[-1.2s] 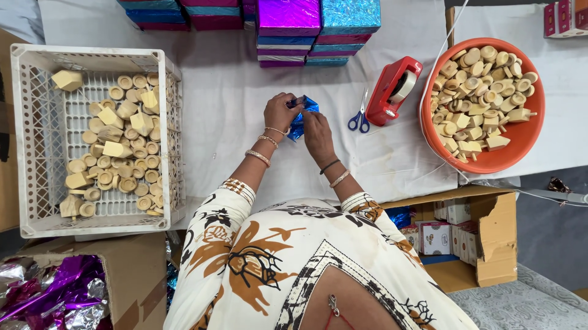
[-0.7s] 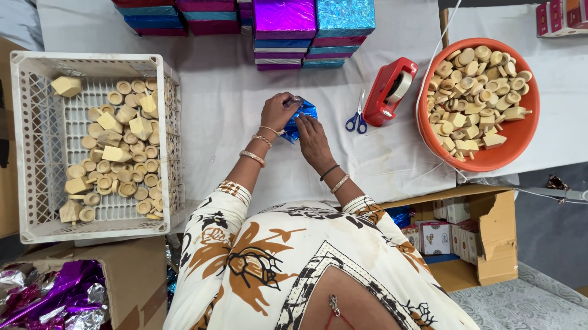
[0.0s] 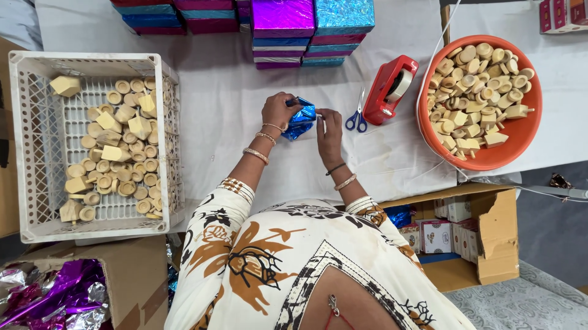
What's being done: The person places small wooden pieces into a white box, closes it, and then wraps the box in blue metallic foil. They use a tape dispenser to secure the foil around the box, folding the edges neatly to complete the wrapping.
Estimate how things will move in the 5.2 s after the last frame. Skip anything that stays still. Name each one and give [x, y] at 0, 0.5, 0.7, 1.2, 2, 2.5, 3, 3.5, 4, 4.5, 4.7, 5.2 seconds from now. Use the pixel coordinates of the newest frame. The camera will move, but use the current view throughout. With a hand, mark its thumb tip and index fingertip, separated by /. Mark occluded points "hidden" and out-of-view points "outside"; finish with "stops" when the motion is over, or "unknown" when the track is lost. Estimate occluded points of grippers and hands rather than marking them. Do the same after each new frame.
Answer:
left hand: [302, 108]/[296, 104] [298, 101]/[294, 95] [285, 114]/[272, 102] [281, 117]/[277, 115] [286, 119]/[288, 115] [279, 118]/[275, 115] [280, 120]/[276, 114] [280, 121]/[280, 115] [280, 124]/[287, 118] [280, 121]/[285, 111] [291, 128]/[293, 115] [306, 139]/[312, 116]
right hand: [319, 118]/[317, 110] [310, 124]/[302, 115] [310, 123]/[296, 112] [307, 122]/[288, 107] [309, 119]/[297, 100] [309, 125]/[285, 110] [301, 123]/[283, 108] [301, 122]/[288, 109] [306, 121]/[288, 103] [309, 122]/[292, 108] [309, 122]/[296, 106] [323, 121]/[319, 100]

